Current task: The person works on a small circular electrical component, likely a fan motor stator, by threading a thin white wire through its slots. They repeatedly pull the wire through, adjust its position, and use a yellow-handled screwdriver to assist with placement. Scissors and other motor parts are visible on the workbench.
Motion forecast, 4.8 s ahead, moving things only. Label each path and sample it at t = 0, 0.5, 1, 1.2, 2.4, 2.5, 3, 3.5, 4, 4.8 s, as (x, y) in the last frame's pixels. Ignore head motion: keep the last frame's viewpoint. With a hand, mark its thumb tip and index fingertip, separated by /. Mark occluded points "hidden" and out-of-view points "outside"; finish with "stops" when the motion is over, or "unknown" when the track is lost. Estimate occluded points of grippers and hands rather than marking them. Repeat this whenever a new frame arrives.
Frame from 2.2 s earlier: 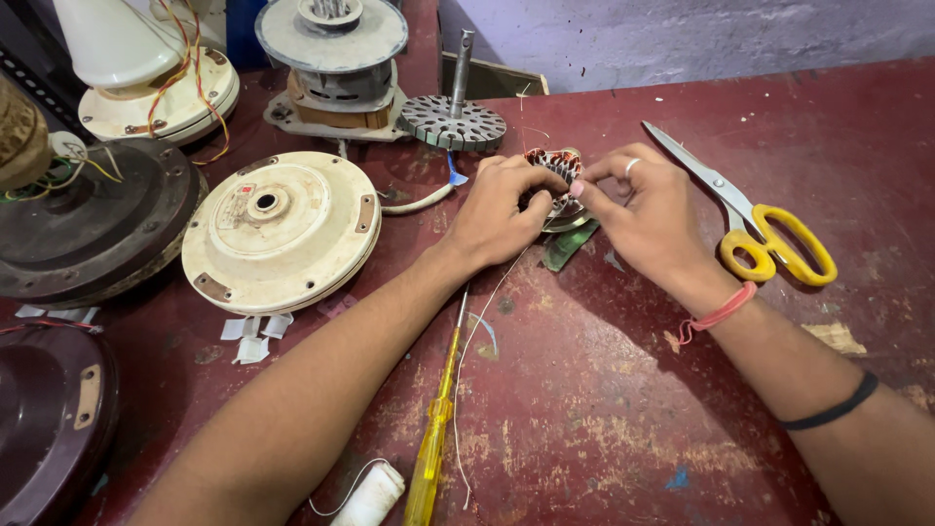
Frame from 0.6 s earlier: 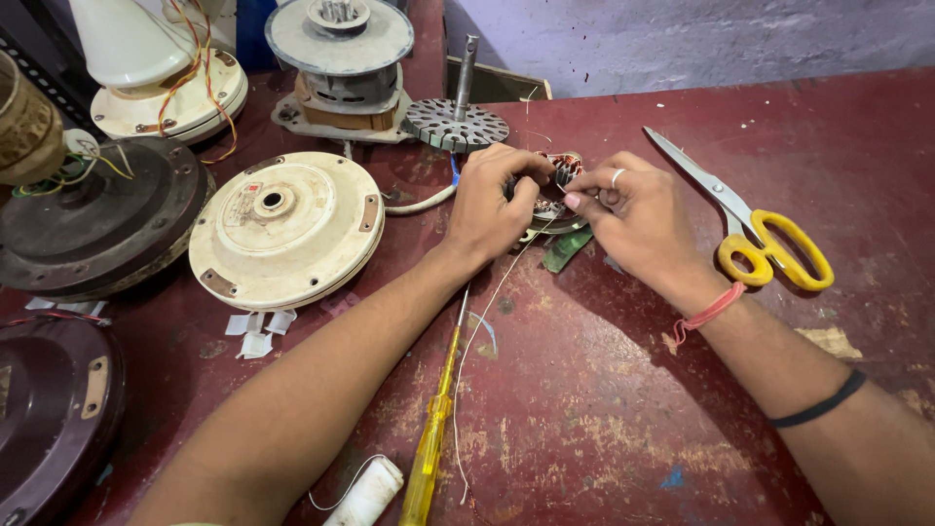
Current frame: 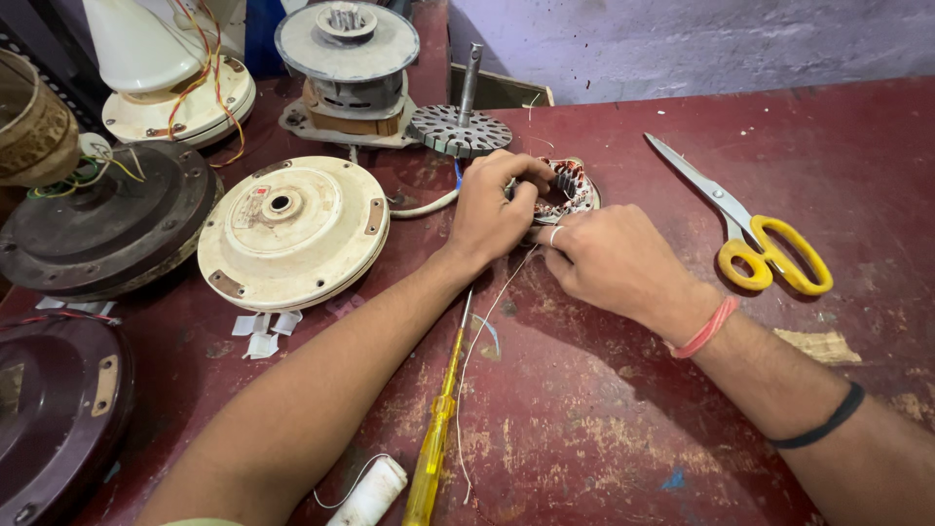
thin white thread: (479, 324) (487, 324) (527, 309) (570, 295) (608, 156) (600, 198) (581, 211) (576, 215) (570, 205) (585, 193)
left hand: (524, 184)/(544, 176) (531, 187)/(549, 181) (569, 205)/(565, 188) (579, 221)/(571, 186) (578, 223)/(573, 172) (573, 219)/(571, 173) (539, 201)/(557, 181) (548, 196)/(563, 185) (543, 198)/(568, 187) (561, 191)/(564, 177)
right hand: (550, 255)/(543, 246) (548, 240)/(553, 233) (509, 460)/(477, 423) (609, 415)/(594, 406) (659, 152)/(665, 142) (615, 183)/(620, 175) (596, 213)/(597, 211) (590, 227)/(595, 230) (578, 215)/(585, 215) (603, 178)/(602, 186)

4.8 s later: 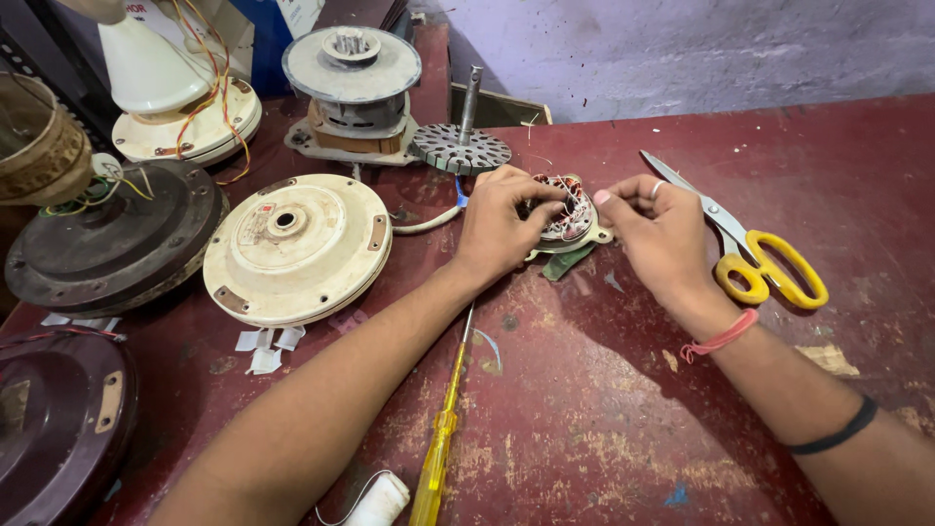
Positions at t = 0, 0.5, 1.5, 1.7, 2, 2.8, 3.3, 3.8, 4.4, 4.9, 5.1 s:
thin white thread: (581, 209) (565, 212) (623, 195) (609, 208) (608, 204) (563, 225) (560, 256) (548, 305) (537, 322) (539, 309) (542, 304)
left hand: (558, 207)/(561, 193) (530, 183)/(536, 168) (519, 181)/(528, 165) (506, 176)/(510, 156) (510, 179)/(511, 162) (548, 199)/(544, 168) (527, 198)/(540, 186) (514, 194)/(527, 188) (556, 231)/(558, 219) stops
right hand: (599, 194)/(599, 202) (595, 190)/(594, 198) (688, 164)/(675, 170) (651, 198)/(641, 204) (623, 207)/(589, 186) (564, 234)/(554, 218) (537, 330)/(552, 330) (522, 420)/(549, 422) outside/(519, 506) (475, 430)/(494, 467) (476, 413)/(496, 444)

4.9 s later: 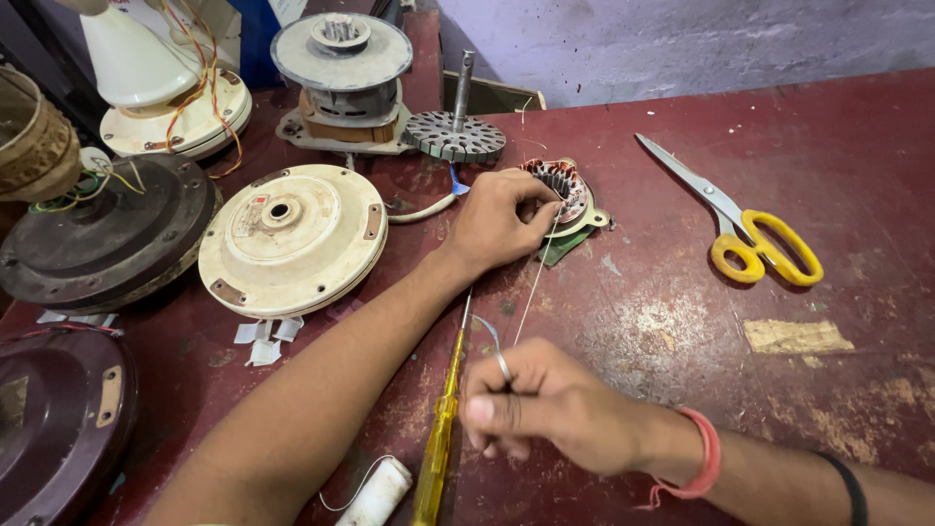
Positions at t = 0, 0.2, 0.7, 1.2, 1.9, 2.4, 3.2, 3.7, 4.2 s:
thin white thread: (533, 289) (536, 284) (557, 234) (581, 255) (560, 232) (555, 241) (554, 242) (537, 262) (558, 315)
flat green strip: (562, 248) (562, 248) (576, 247) (588, 245) (606, 246) stops
right hand: (471, 410)/(491, 445) (472, 394)/(492, 424) (526, 259)/(552, 268) (591, 305)/(650, 284) (519, 297)/(535, 301) (509, 322)/(520, 319) (501, 315)/(521, 321) (472, 405)/(521, 374) (570, 406)/(565, 384)

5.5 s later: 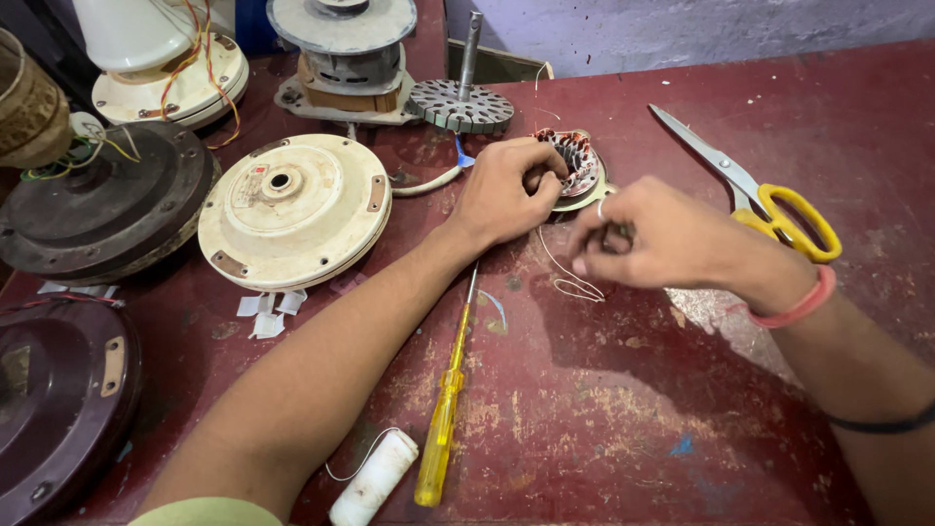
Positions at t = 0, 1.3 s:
thin white thread: (570, 278) (618, 131)
left hand: (551, 176)/(557, 170) (571, 190)/(551, 180)
right hand: (580, 270)/(573, 256) (685, 105)/(683, 107)

